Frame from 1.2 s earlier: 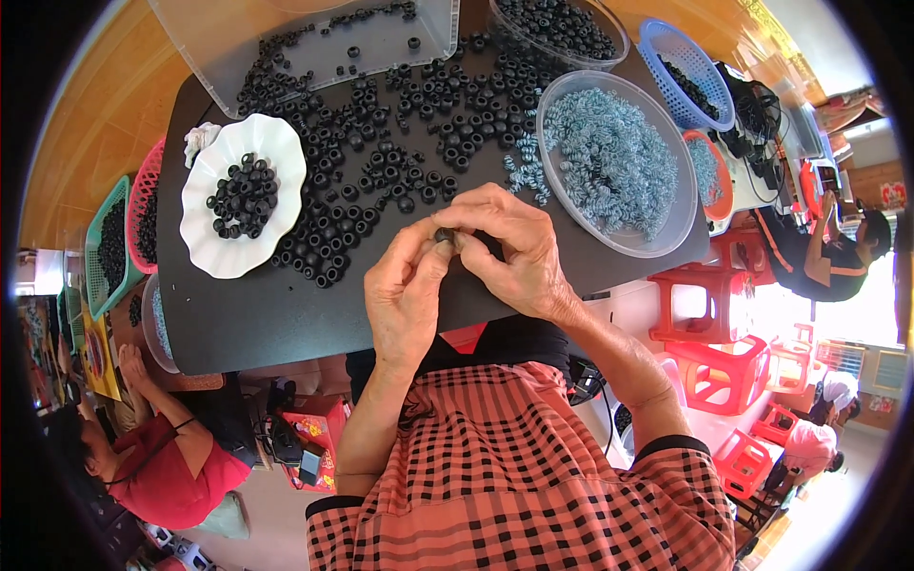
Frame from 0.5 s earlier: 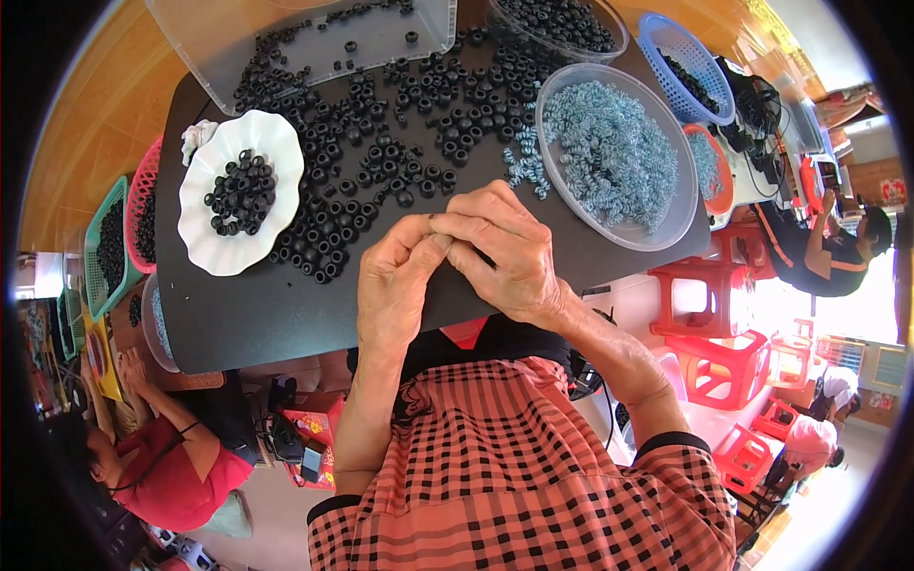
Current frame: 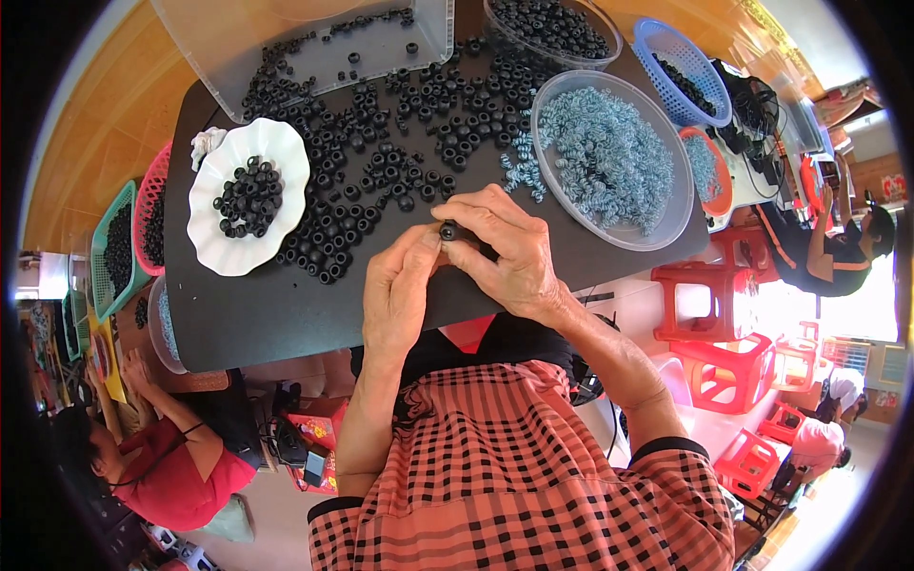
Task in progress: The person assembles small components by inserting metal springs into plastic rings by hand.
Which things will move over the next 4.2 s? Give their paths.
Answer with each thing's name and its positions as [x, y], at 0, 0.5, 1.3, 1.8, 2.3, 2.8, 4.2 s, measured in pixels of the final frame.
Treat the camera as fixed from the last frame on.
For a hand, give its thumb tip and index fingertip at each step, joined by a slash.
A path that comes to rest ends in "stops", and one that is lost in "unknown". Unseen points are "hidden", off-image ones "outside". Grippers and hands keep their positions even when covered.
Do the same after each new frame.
black plastic ring: hidden hidden hidden [428, 118] [421, 220] [424, 226] [426, 236]
left hand: [426, 229]/[456, 238] [394, 233]/[427, 233] [422, 237]/[456, 246] [430, 239]/[458, 245] [400, 222]/[419, 203] [403, 224]/[423, 205] [418, 245]/[433, 228]
right hand: [452, 243]/[443, 212] [450, 251]/[450, 231] [443, 97]/[429, 87] [435, 129]/[418, 118] [438, 232]/[413, 203] [441, 236]/[422, 212] [505, 186]/[497, 180]

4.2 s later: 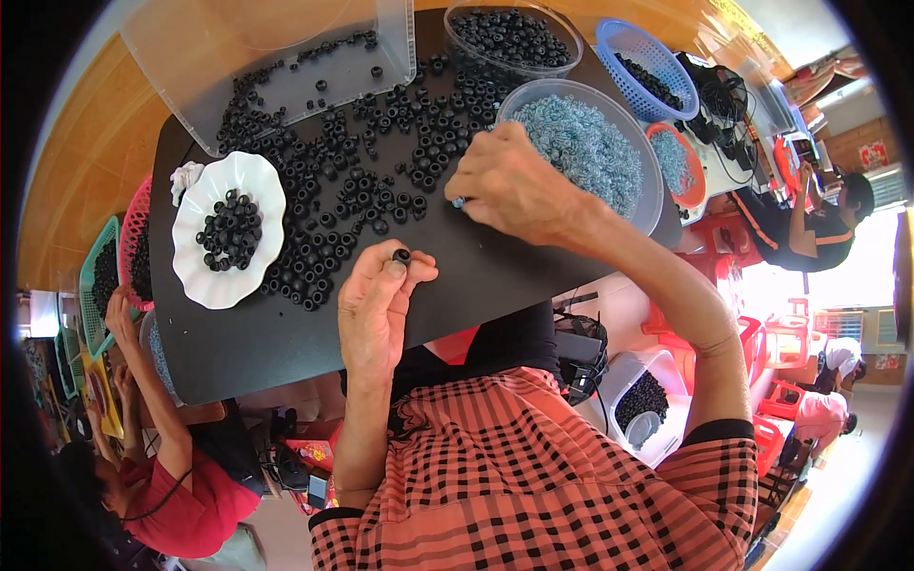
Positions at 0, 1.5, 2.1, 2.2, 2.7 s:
black plastic ring: [401, 257] [404, 258] [406, 259] [405, 258] [424, 264]
left hand: [394, 266]/[407, 249] [398, 267]/[409, 251] [404, 262]/[416, 242] [402, 262]/[414, 241] [421, 272]/[430, 258]
right hand: [475, 201]/[467, 196] [488, 195]/[473, 192] [426, 255]/[407, 249] [424, 258]/[408, 248] [412, 199]/[406, 191]

